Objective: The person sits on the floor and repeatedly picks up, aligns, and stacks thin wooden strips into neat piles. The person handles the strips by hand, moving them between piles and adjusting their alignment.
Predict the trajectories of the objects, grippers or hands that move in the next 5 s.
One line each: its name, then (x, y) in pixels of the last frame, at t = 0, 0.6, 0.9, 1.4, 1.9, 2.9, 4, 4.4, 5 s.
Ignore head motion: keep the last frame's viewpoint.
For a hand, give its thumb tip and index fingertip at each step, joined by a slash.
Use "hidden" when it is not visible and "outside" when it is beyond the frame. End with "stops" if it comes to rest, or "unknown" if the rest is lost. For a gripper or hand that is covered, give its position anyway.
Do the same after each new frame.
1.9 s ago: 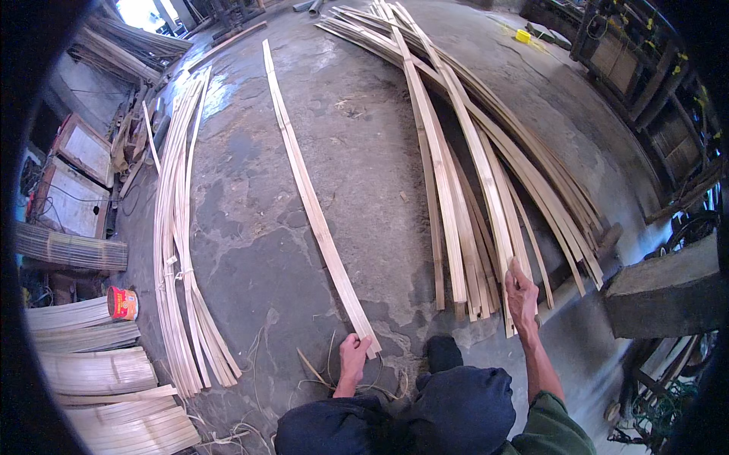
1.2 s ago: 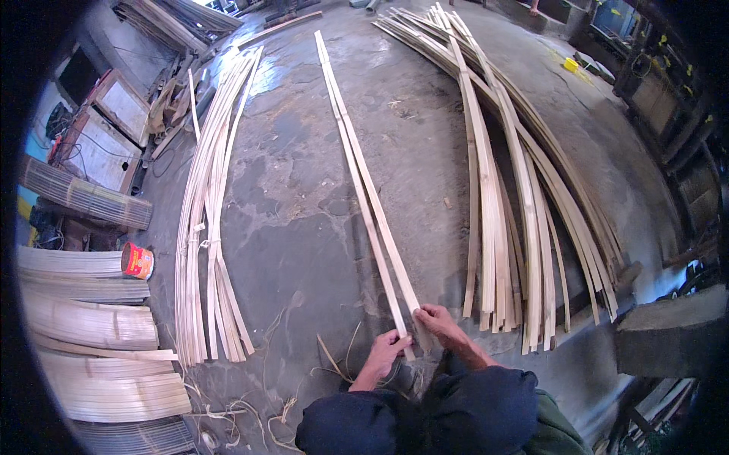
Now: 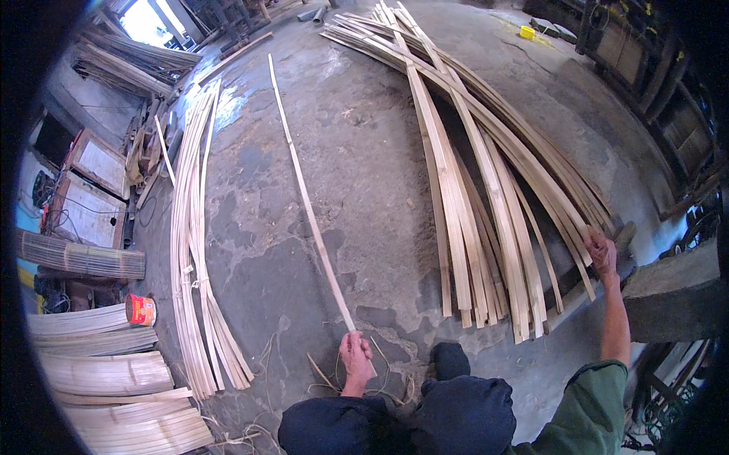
long thin bamboo strip: (306, 202) (318, 143) (386, 113) (429, 112) (443, 133) (419, 140) hidden hidden hidden
bundle of pale bamboo strips: (197, 227) (197, 227) (197, 227) (197, 227) (197, 227) (197, 227) (197, 227) (199, 262) (204, 270)
left hand: (356, 332)/(361, 335) (379, 296)/(381, 291) (422, 293)/(416, 275) (401, 336)/(399, 324) (384, 357)/(384, 348) (359, 358)/(358, 351) (246, 341)/(215, 337) (241, 341)/(216, 341) (246, 346)/(230, 349)
right hand: (587, 238)/(591, 226) (400, 284)/(400, 248) (405, 258)/(420, 222) (455, 216)/(461, 191) (459, 229)/(466, 206) (462, 252)/(467, 234) (401, 314)/(395, 307) (385, 323)/(379, 317) (315, 292)/(317, 286)

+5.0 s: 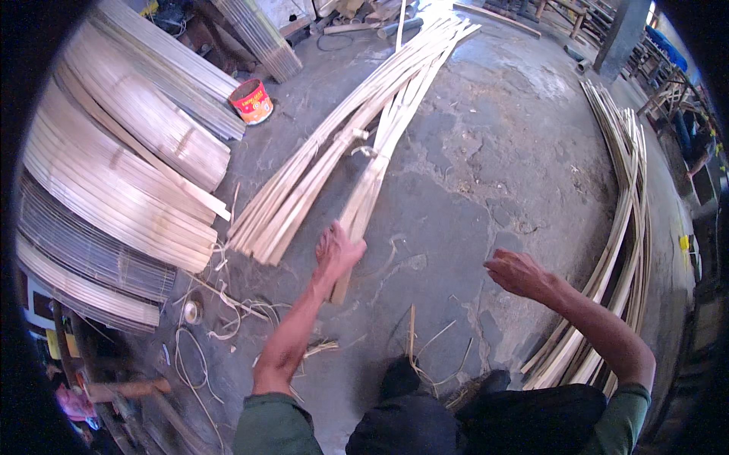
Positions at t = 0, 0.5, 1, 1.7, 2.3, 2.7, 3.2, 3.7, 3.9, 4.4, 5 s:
bundle of pale bamboo strips: (385, 142) (391, 182) (361, 167) (432, 118) (467, 190) (449, 204) (450, 204) (455, 227) (445, 239) (421, 267) (399, 285)
knotted bamboo tie band: (370, 155) (362, 215) (320, 217) (383, 186) (418, 253) (391, 296) (362, 367) (362, 395) (353, 405) hidden hidden
left hand: (360, 243)/(336, 226) (348, 349)/(313, 319) (321, 396)/(270, 363) (363, 366)/(325, 329) (390, 372)/(362, 341) (380, 247)/(392, 259) (404, 294)/(389, 259) (403, 333)/(396, 328) (399, 341)/(399, 347) (345, 394)/(341, 386) (389, 294)/(394, 298)
right hand: (491, 275)/(493, 271) (404, 194)/(363, 196) (349, 173)/(324, 175) (428, 130)/(398, 129) (436, 231)/(416, 232) (414, 269)/(384, 271) (463, 234)/(443, 238) (434, 251)/(423, 259) (443, 254)/(425, 260) (401, 282)/(382, 284) (347, 354)/(341, 347)

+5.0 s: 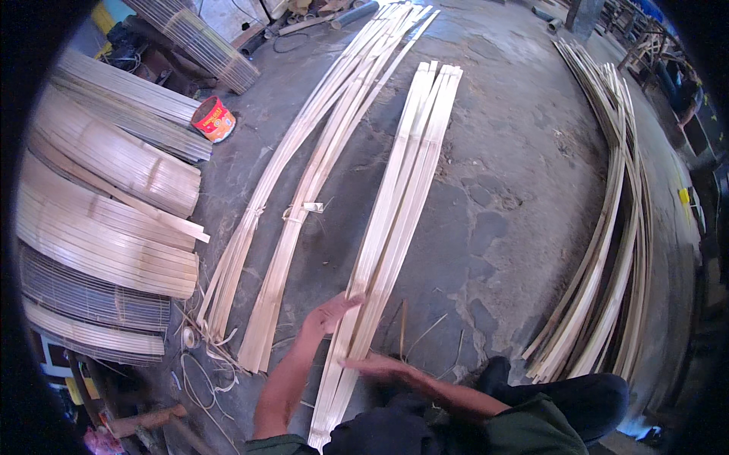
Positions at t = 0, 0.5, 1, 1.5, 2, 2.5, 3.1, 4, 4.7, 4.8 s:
bundle of pale bamboo strips: (367, 290) (385, 294) (376, 309) (345, 325) (357, 335) (384, 320) (389, 295) (377, 293) (291, 312) (293, 313)
left hand: (365, 297)/(375, 299) (368, 360)/(373, 356) (363, 392)/(366, 390) (333, 298)/(345, 300) (363, 356)/(366, 352) (380, 378)/(370, 372) (395, 336)/(366, 301) (402, 343)/(366, 316) (396, 338)/(363, 318) (396, 337)/(361, 316)
right hand: (337, 361)/(333, 353) (414, 242)/(399, 246) (369, 297)/(363, 300) (332, 344)/(329, 336) (419, 244)/(407, 252) (449, 153)/(404, 158) (439, 166)/(397, 170) (404, 96)/(357, 107) (137, 358)/(142, 301) (138, 362)/(141, 303)

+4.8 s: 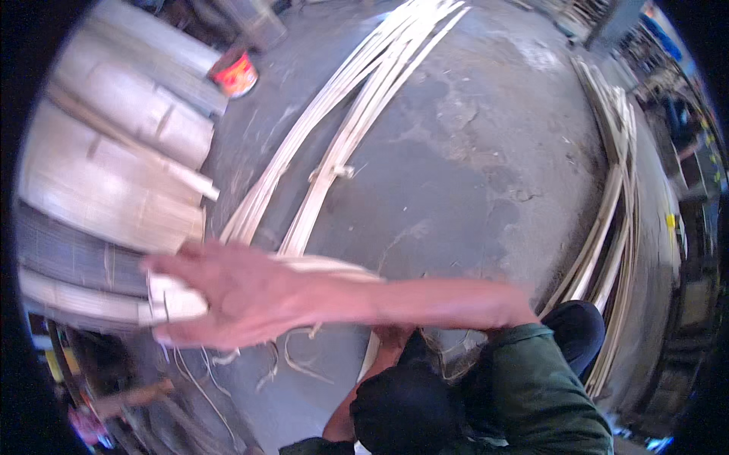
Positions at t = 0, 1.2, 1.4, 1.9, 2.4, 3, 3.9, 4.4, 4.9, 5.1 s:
bundle of pale bamboo strips: (336, 273) (395, 237) (407, 211) (457, 206) (487, 182) (470, 207) (459, 191) (450, 188) (444, 179) (448, 175)
knotted bamboo tie band: hidden hidden hidden hidden hidden hidden (425, 279) (444, 197) (439, 189) (445, 184)
left hand: (411, 308)/(383, 284) (399, 257)/(384, 256) (419, 166)/(416, 177) (369, 275)/(380, 281) (417, 342)/(408, 341) (430, 302)/(420, 304) (385, 352)/(383, 338) (438, 265)/(418, 255) (402, 324)/(402, 308) (393, 327)/(392, 311)
right hand: (168, 335)/(164, 254) (451, 229)/(436, 233) (392, 303)/(381, 297) (453, 213)/(433, 225) (513, 143)/(488, 147) (452, 226)/(438, 231) (482, 120)/(470, 127) (452, 215)/(456, 197) (462, 200)/(457, 203) (464, 193)/(459, 195)

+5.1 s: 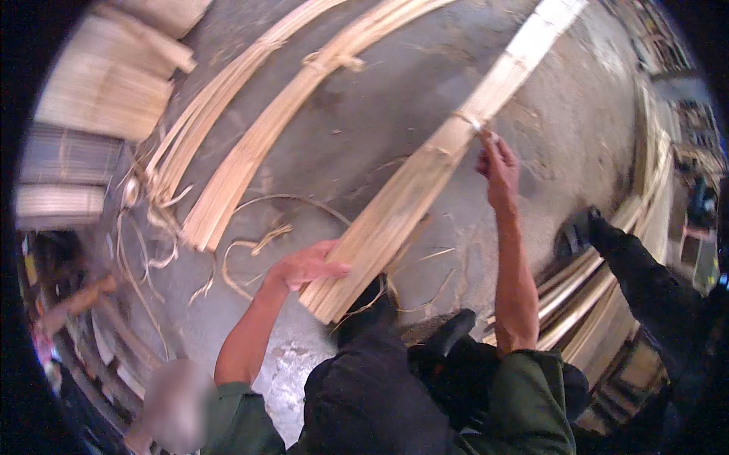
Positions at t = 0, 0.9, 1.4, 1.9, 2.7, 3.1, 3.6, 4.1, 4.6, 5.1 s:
bundle of pale bamboo strips: (478, 111) (467, 123) (481, 129) (495, 134) (542, 149) (540, 152) (561, 196) (559, 190) (542, 182) (566, 159)
knotted bamboo tie band: (469, 121) (463, 128) (339, 113) (219, 119) (191, 158) stops
thin bamboo tie string: hidden hidden (305, 267) (324, 275) (399, 259) (417, 247) (498, 271) (488, 257) (444, 278) (233, 122)
left hand: (349, 273)/(354, 248) (350, 279)/(357, 253) (356, 276)/(362, 262) (381, 298)/(399, 291) (455, 287)/(461, 276) (465, 274)/(467, 269) (517, 271)/(515, 285) (485, 281)/(480, 264) (450, 280)/(452, 260) (221, 149)/(218, 146)
right hand: (488, 141)/(479, 139) (480, 150)/(478, 161) (536, 108)/(531, 123) (423, 143)/(435, 109) (513, 186)/(491, 180) (514, 190)/(491, 188) (536, 313)/(515, 303) (498, 281)/(472, 271) (465, 265)/(448, 255) (481, 274)/(467, 266)

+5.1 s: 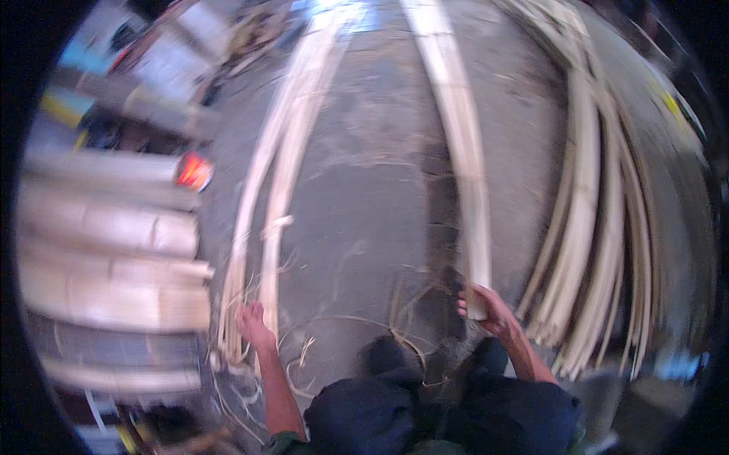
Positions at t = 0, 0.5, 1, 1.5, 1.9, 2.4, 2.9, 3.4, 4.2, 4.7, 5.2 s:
bundle of pale bamboo strips: (462, 142) (470, 167) (473, 149) (475, 129) (477, 146) (484, 169) (479, 152) (474, 129) (475, 159) stops
left hand: (251, 309)/(251, 309) (374, 315)/(372, 307) (472, 272)/(469, 274) (504, 217)/(509, 212) (494, 258)/(497, 250) (488, 249)/(498, 254) (484, 265)/(486, 270) (474, 270)/(475, 274) (466, 267)/(463, 269) (466, 268)/(464, 271) (478, 264)/(479, 269)
right hand: (476, 285)/(466, 288) (496, 275)/(489, 276) (475, 270)/(472, 271) (491, 285)/(487, 286) (470, 310)/(469, 309) (470, 307)/(470, 305) (461, 306)/(462, 303) (453, 307)/(452, 302) (571, 338)/(572, 338) (582, 333)/(578, 342) (573, 298)/(573, 290)

